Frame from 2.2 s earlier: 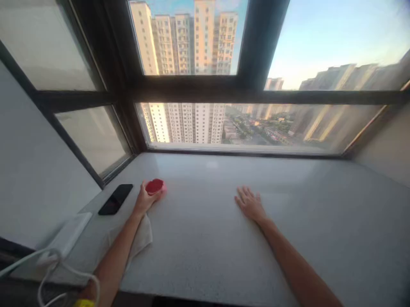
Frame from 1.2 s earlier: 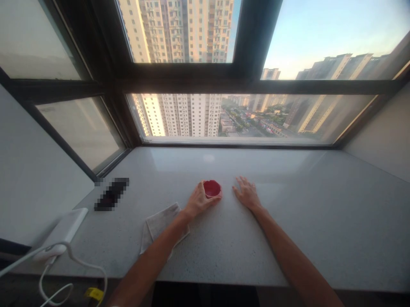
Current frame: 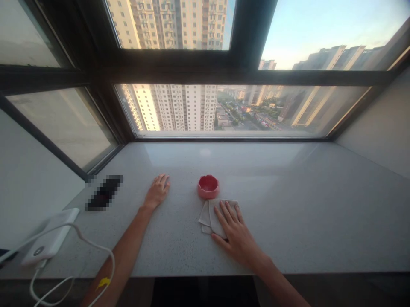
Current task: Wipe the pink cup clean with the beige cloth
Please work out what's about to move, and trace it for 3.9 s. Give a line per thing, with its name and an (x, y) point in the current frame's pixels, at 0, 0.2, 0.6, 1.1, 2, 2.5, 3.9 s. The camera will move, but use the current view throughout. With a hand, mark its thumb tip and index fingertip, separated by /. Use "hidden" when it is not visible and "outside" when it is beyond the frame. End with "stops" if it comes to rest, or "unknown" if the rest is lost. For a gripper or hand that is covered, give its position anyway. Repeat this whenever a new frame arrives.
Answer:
pink faceted cup: (208, 187) (208, 187) (208, 187) (208, 187) (206, 181) (210, 178) (207, 187)
beige cloth: (218, 217) (218, 217) (210, 237) (199, 264) (206, 185) (221, 176) (216, 190)
left hand: (169, 182)/(170, 177) (169, 182)/(170, 177) (169, 183)/(170, 177) (169, 183)/(170, 178) (189, 171)/(193, 168) (215, 189)/(207, 170) (205, 182)/(207, 176)

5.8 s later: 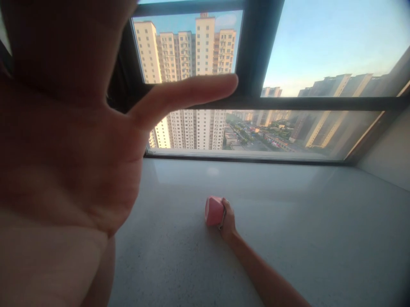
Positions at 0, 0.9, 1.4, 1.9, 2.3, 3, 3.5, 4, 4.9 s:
right hand: (224, 198)/(219, 206) (223, 197)/(218, 204) (221, 199)/(211, 207) unknown

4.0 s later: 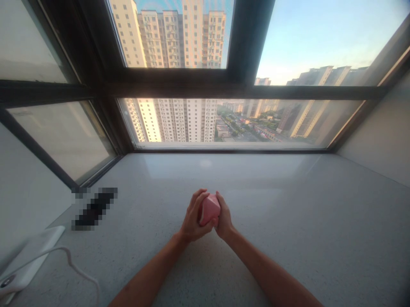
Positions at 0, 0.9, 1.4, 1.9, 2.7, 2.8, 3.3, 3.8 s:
left hand: (215, 219)/(208, 195) (202, 202)/(206, 194) (207, 209)/(205, 195) (207, 210)/(204, 195) (206, 210)/(203, 195) (203, 209)/(205, 196) stops
right hand: (218, 193)/(211, 202) (209, 200)/(211, 214) (215, 196)/(211, 206) (214, 197)/(210, 207) (214, 197)/(210, 210) (209, 203)/(211, 217) (211, 201)/(210, 213) (213, 199)/(211, 211)

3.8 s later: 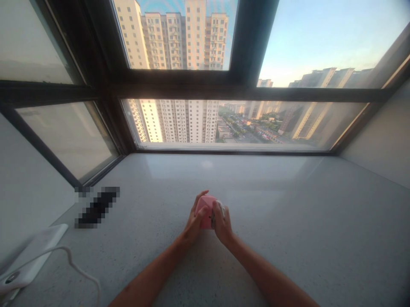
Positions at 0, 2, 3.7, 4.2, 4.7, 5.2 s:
beige cloth: (218, 211) hidden (225, 222) (224, 216) (222, 213) (219, 211)
left hand: (206, 207)/(207, 193) (204, 200)/(210, 195) (219, 234)/(208, 191) (217, 230)/(207, 193) (216, 226)/(205, 191) (205, 208)/(215, 207)

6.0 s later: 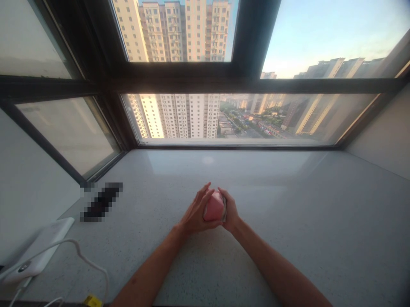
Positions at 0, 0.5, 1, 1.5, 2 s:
left hand: (220, 225)/(213, 190) (211, 206)/(209, 188) (203, 198)/(209, 186) (219, 222)/(210, 186) (209, 205)/(208, 187)

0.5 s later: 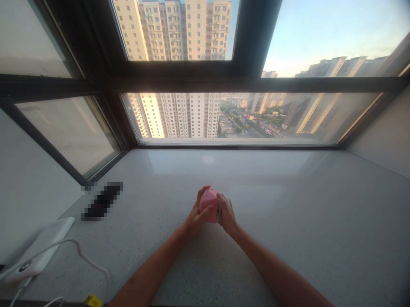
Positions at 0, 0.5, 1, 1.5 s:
left hand: (211, 206)/(209, 188) (203, 198)/(210, 186) (219, 222)/(210, 186) (210, 205)/(208, 187)

